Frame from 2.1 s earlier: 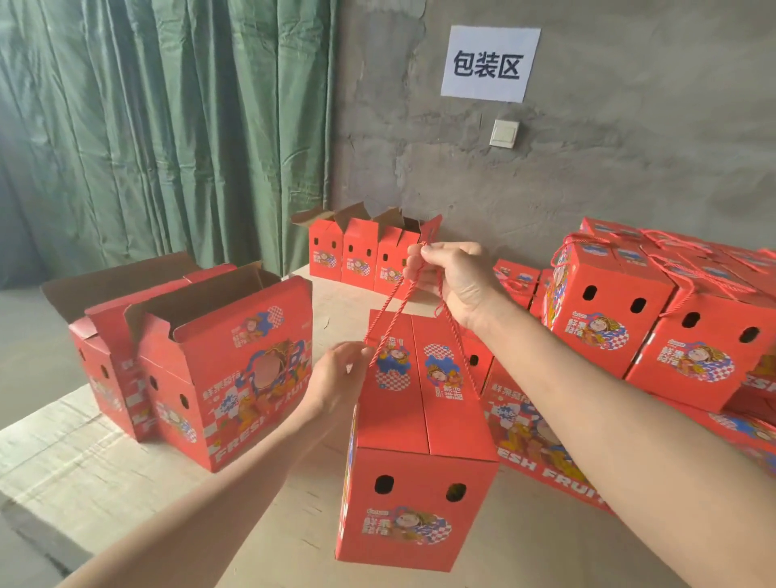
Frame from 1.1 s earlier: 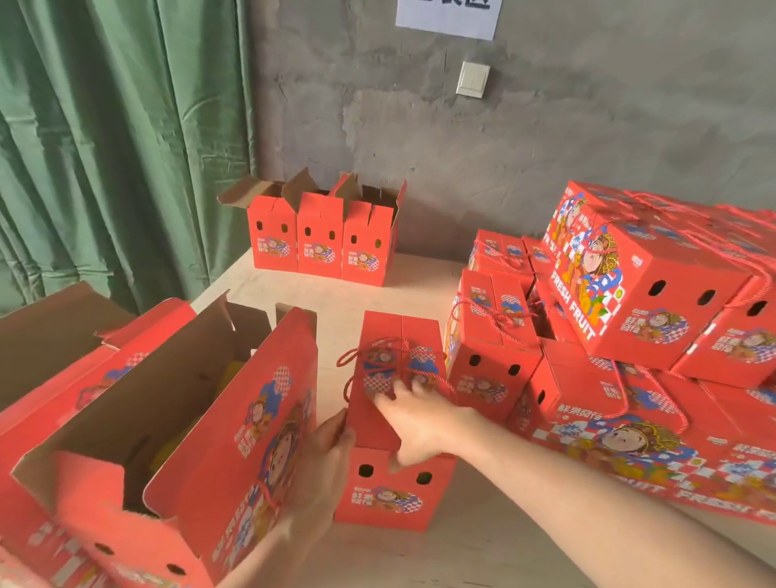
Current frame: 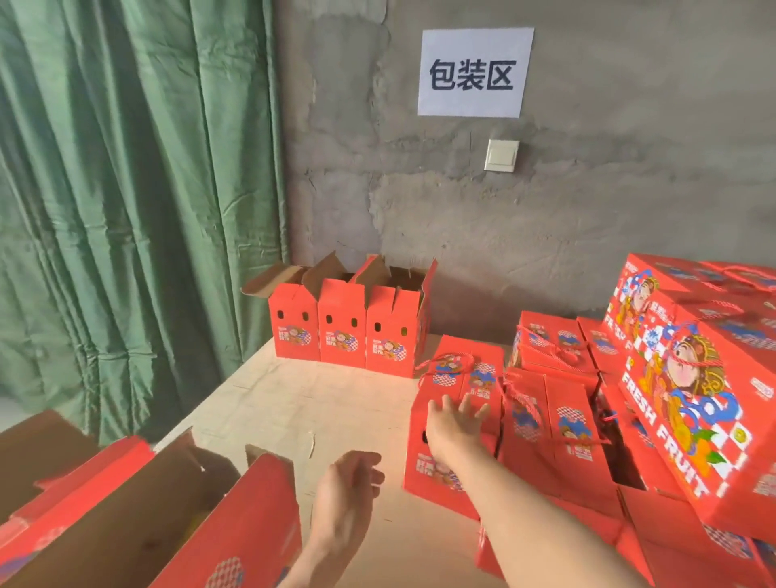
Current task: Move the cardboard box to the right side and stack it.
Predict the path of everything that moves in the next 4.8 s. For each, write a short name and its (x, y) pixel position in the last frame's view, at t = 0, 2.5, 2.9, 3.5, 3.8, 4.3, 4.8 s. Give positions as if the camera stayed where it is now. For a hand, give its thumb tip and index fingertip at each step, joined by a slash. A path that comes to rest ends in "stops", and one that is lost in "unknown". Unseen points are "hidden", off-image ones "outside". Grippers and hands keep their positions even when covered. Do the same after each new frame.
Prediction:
red cardboard fruit box with rope handles: (453, 427) (496, 510) stops
red cardboard fruit box with rope handles: (182, 533) outside outside outside outside outside outside
right hand: (445, 428)/(431, 392) outside unknown

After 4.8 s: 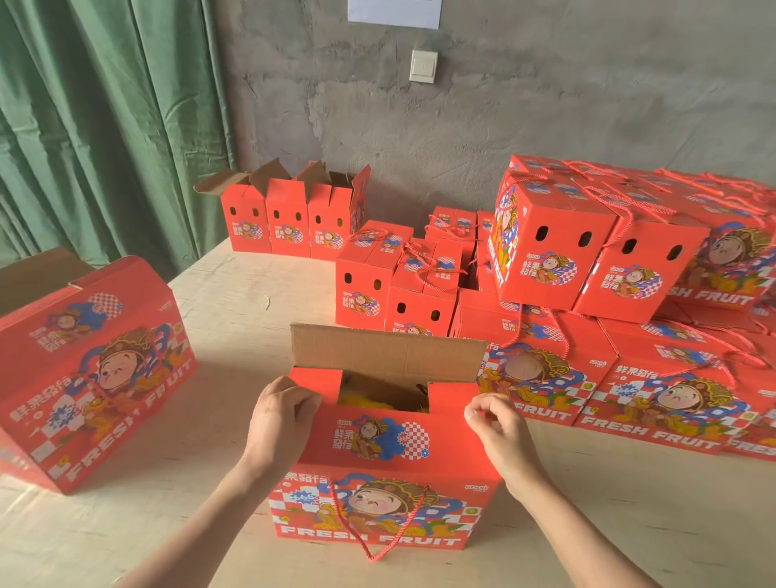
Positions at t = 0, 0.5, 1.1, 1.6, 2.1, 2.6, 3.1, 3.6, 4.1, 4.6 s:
left hand: (310, 401)/(318, 404) (301, 402)/(299, 375) (302, 401)/(287, 332) (343, 395)/(307, 370) (335, 402)/(309, 366) (383, 413)/(375, 359) (380, 408)/(376, 357) (376, 405)/(390, 362) (360, 406)/(378, 367) (347, 402)/(362, 363)
right hand: (466, 414)/(464, 417) (464, 412)/(468, 398) (456, 413)/(462, 369) (458, 397)/(451, 378) (432, 411)/(416, 378) (430, 410)/(413, 376) (431, 410)/(413, 375) (414, 406)/(402, 372) (408, 406)/(387, 374) (410, 402)/(390, 376)

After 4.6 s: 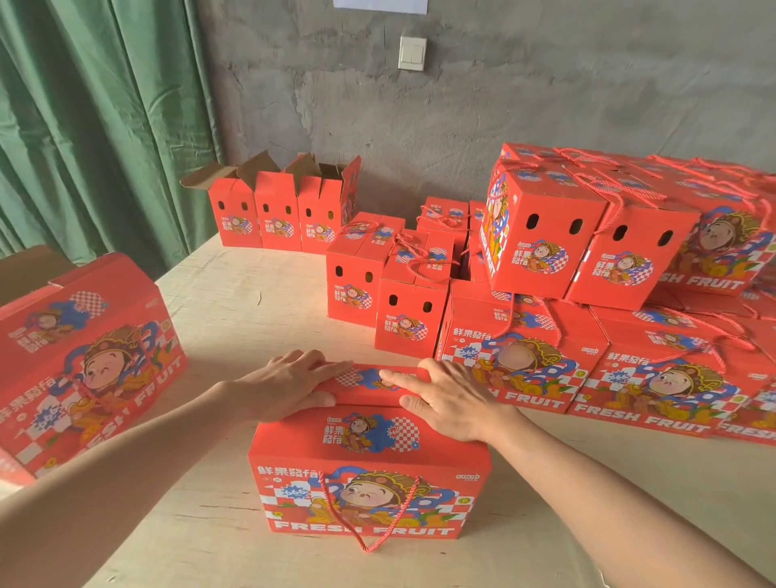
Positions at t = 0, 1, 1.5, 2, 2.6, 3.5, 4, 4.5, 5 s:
red cardboard fruit box with rope handles: (370, 455) (373, 448) (376, 448) (363, 446) (363, 455) (332, 434) (305, 429) (299, 262) (425, 150)
left hand: (336, 396)/(352, 356) (344, 394)/(357, 354) (394, 441)/(382, 396) (294, 375)/(275, 378) (296, 398)/(297, 373) (292, 345)/(310, 340) (327, 399)/(316, 358) (348, 301)/(349, 229) (422, 202)/(429, 151)
right hand: (400, 394)/(381, 369) (393, 411)/(375, 380) (421, 388)/(402, 367) (364, 436)/(389, 379) (368, 314)/(354, 304) (327, 255)/(314, 263) (334, 270)/(327, 262) (377, 92)/(371, 78) (439, 32)/(432, 19)

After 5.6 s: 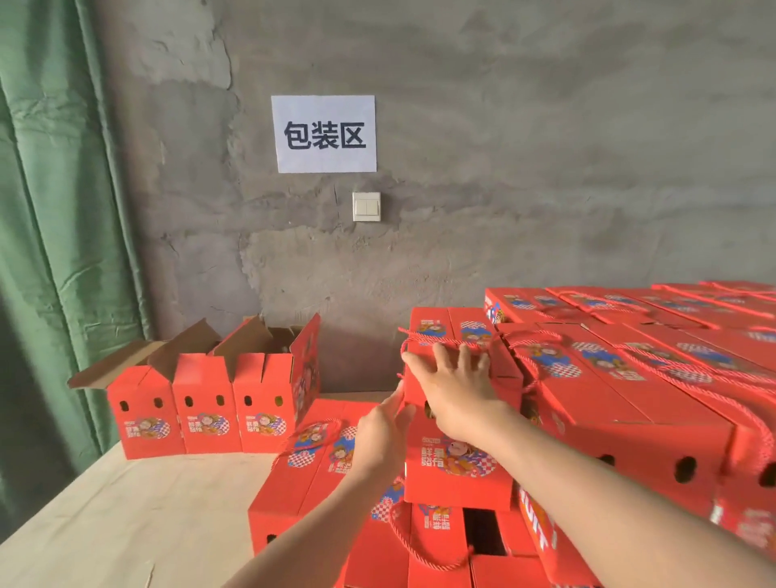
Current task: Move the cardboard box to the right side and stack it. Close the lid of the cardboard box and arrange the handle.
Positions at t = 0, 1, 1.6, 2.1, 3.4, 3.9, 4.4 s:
red cardboard fruit box with rope handles: (460, 410) (465, 385) stops
left hand: (407, 401)/(410, 379) outside outside outside outside outside outside
right hand: (446, 397)/(407, 344) outside outside unknown

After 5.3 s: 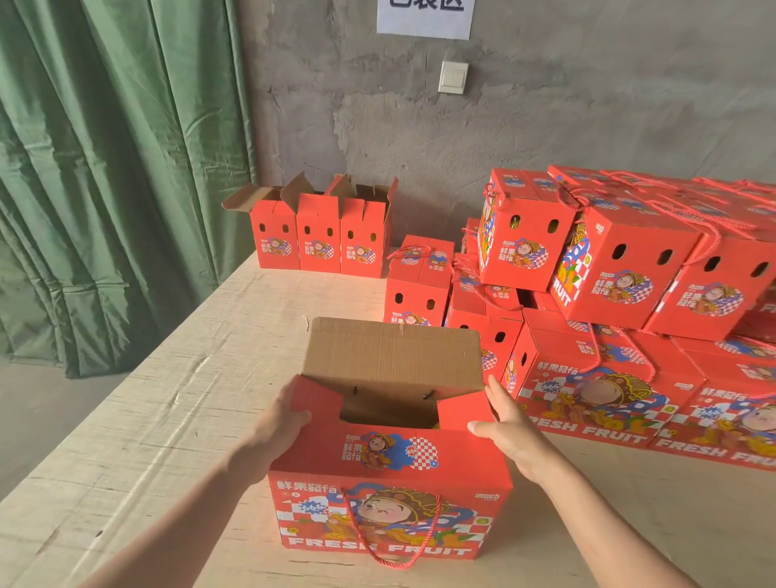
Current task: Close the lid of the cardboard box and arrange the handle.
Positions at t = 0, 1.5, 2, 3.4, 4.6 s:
red cardboard fruit box with rope handles: (390, 462) (390, 469) (388, 468) (402, 464) (408, 446)
left hand: (304, 408)/(312, 376) (341, 414)/(336, 364) (338, 405)/(346, 368) (349, 485)/(347, 488) (348, 367)/(371, 356)
right hand: (465, 425)/(484, 373) (447, 424)/(428, 389) (435, 435)/(417, 398) (433, 421)/(438, 390) (385, 260)/(380, 271)

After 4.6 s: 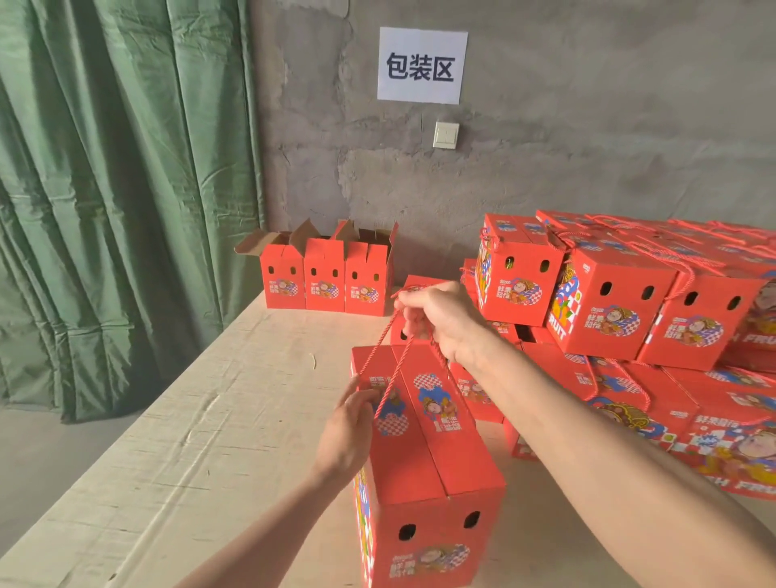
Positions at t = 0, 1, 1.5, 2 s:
red cardboard fruit box with rope handles: (424, 473) (397, 405) (422, 263) (460, 265)
left hand: (364, 399)/(384, 389) (389, 388)/(371, 343) (421, 288)/(419, 236) (423, 274)/(428, 257)
right hand: (399, 300)/(396, 309) (406, 269)/(399, 269) (436, 132)/(430, 134) (439, 262)/(431, 233)

